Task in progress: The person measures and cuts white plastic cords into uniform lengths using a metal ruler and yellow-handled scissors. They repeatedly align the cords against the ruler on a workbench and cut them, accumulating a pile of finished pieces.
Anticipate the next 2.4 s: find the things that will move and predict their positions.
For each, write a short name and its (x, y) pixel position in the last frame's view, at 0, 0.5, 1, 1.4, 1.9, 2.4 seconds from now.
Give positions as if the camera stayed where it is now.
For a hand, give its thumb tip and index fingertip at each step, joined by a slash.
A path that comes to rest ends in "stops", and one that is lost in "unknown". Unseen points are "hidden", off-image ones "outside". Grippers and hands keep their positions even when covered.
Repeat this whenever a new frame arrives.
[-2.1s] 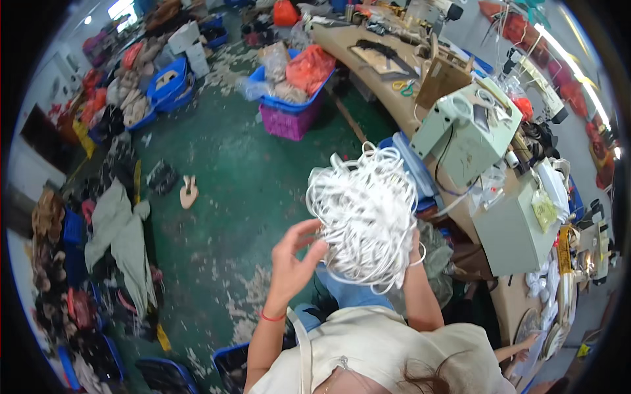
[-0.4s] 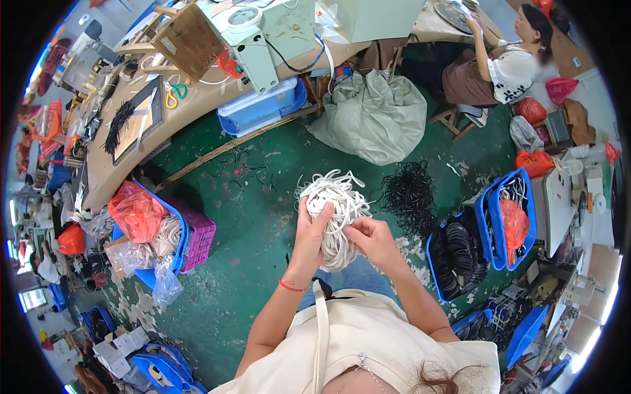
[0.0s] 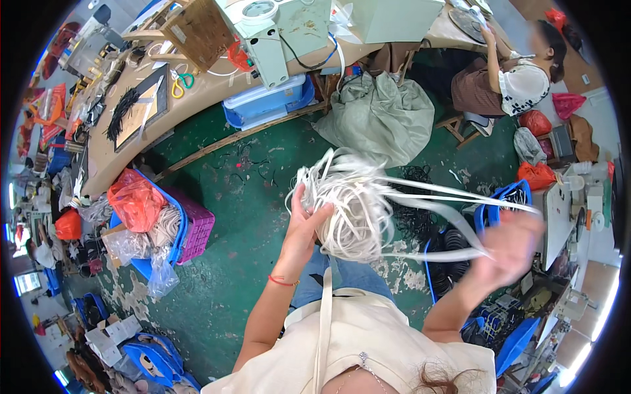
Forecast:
tangled bundle of white cords: (347, 207) (328, 206) (321, 206) (283, 250) (334, 256) (392, 220)
left hand: (327, 205)/(314, 188) (313, 196)/(318, 184) (307, 198)/(311, 182) (279, 205)/(264, 186) (351, 197)/(321, 149) (338, 131)/(304, 76)
right hand: (534, 235)/(525, 242) (521, 169)/(496, 150) (341, 219)/(342, 212) (490, 84)/(455, 62) unknown

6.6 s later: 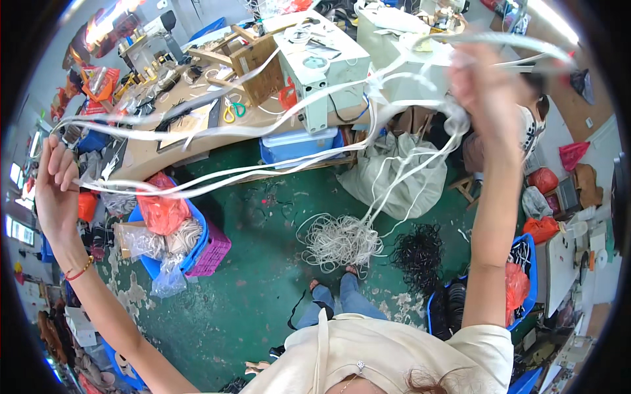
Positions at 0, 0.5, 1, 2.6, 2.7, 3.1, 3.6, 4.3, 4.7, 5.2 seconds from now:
tangled bundle of white cords: (340, 236) (354, 228) (347, 229) (323, 234) (323, 233) (315, 231) (326, 235) (323, 226) (337, 221) (268, 346)
right hand: (476, 55)/(462, 59) (412, 185)/(419, 191) (405, 201)/(407, 210) (335, 243)/(337, 242) (337, 244)/(340, 244) (324, 269)/(325, 269) (334, 271)/(335, 269) (379, 238)/(379, 240) (549, 146)/(545, 132) (541, 96)/(524, 83)

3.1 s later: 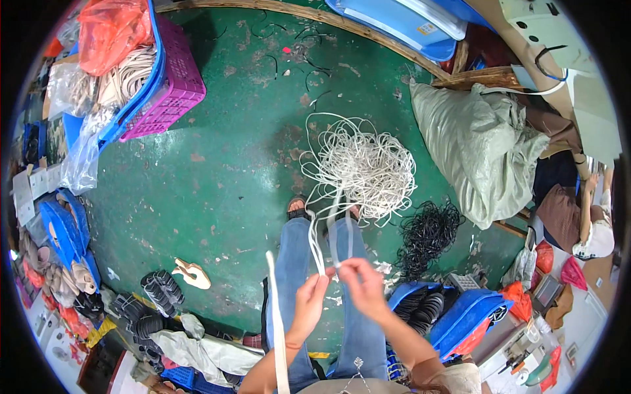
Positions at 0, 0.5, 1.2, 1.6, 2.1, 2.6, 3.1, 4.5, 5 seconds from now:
tangled bundle of white cords: (362, 170) (362, 168) (383, 173) hidden hidden hidden hidden hidden hidden
left hand: (321, 280)/(331, 276) (274, 263)/(283, 264) (241, 318)/(252, 314) unknown
right hand: (347, 265)/(347, 263) (340, 224)/(341, 220) (429, 224)/(426, 225) unknown

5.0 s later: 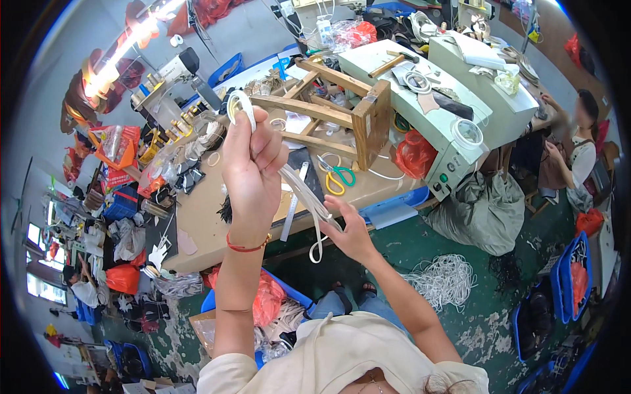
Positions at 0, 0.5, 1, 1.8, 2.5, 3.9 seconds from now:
tangled bundle of white cords: (304, 195) (305, 185) (318, 199) (323, 201) (286, 164) (285, 206)
left hand: (236, 116)/(259, 116) (258, 129)/(285, 128) (308, 159)/(313, 164) (282, 131)/(296, 141) (233, 110)/(249, 119) (252, 153)/(276, 153)
right hand: (318, 231)/(333, 196) (334, 215)/(342, 208) (337, 157)/(337, 150) (322, 160)/(324, 156) (313, 185)/(321, 173) (459, 162)/(429, 174)

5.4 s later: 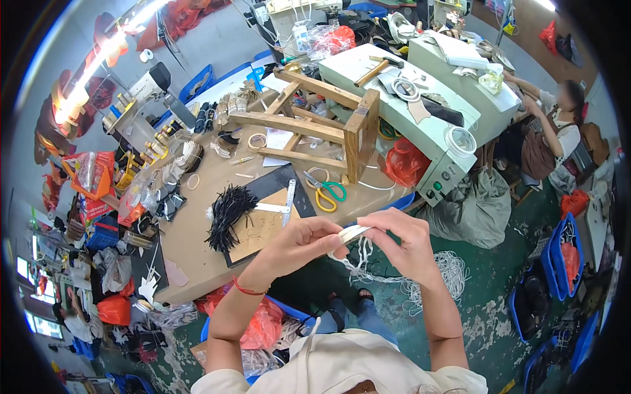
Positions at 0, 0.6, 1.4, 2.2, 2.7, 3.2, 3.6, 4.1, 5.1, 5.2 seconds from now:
tangled bundle of white cords: (360, 251) (348, 247) (333, 252) (386, 268) (405, 314) (458, 271) (448, 273) (443, 271) (370, 315) (363, 316)
left hand: (339, 240)/(347, 237) (334, 233)/(340, 239) (323, 229)/(333, 238) (254, 180)/(266, 156) unknown
right hand: (370, 233)/(364, 218) (368, 233)/(364, 215) (349, 241)/(342, 223) (312, 261)/(313, 233) (425, 316)/(428, 314) (390, 283)/(394, 278) (435, 286)/(434, 286) (441, 285)/(441, 286) (389, 293)/(387, 281) (371, 284)/(368, 273)

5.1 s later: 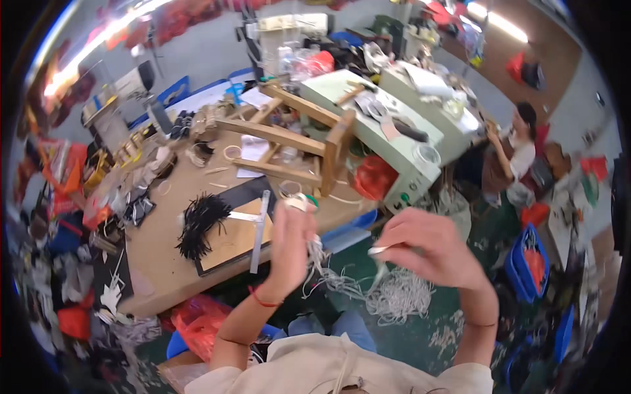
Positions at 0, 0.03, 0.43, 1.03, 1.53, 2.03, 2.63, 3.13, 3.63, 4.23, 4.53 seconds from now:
tangled bundle of white cords: (370, 286) (363, 288) (330, 265) (261, 252) (286, 267) (295, 258) (285, 262) (285, 252) (293, 254) (302, 267) (290, 260)
bunch of cut black cords: (202, 222) (202, 222) (202, 222) (202, 222) (188, 224) (187, 230) stops
yellow and green handled scissors: (308, 199) (308, 199) (308, 199) (308, 199) (308, 199) (308, 199) (298, 240) (284, 239) (316, 262) (326, 275) (299, 241)
left hand: (314, 230)/(317, 223) (305, 225)/(312, 219) (289, 203)/(303, 206) (252, 241)/(261, 241) (280, 278)/(286, 282) (252, 279)/(258, 282) (276, 267)/(283, 274) (282, 259)/(288, 261) (287, 258)/(293, 265) (297, 271)/(303, 278) (289, 262)/(293, 267)
right hand: (387, 257)/(385, 244) (370, 252)/(368, 239) (299, 205)/(291, 186) (234, 231)/(233, 228) (204, 228)/(201, 223) (306, 213)/(307, 198) (297, 254)/(293, 239) (280, 255)/(278, 241) (314, 274)/(313, 261) (323, 284)/(327, 280) (294, 260)/(293, 247)

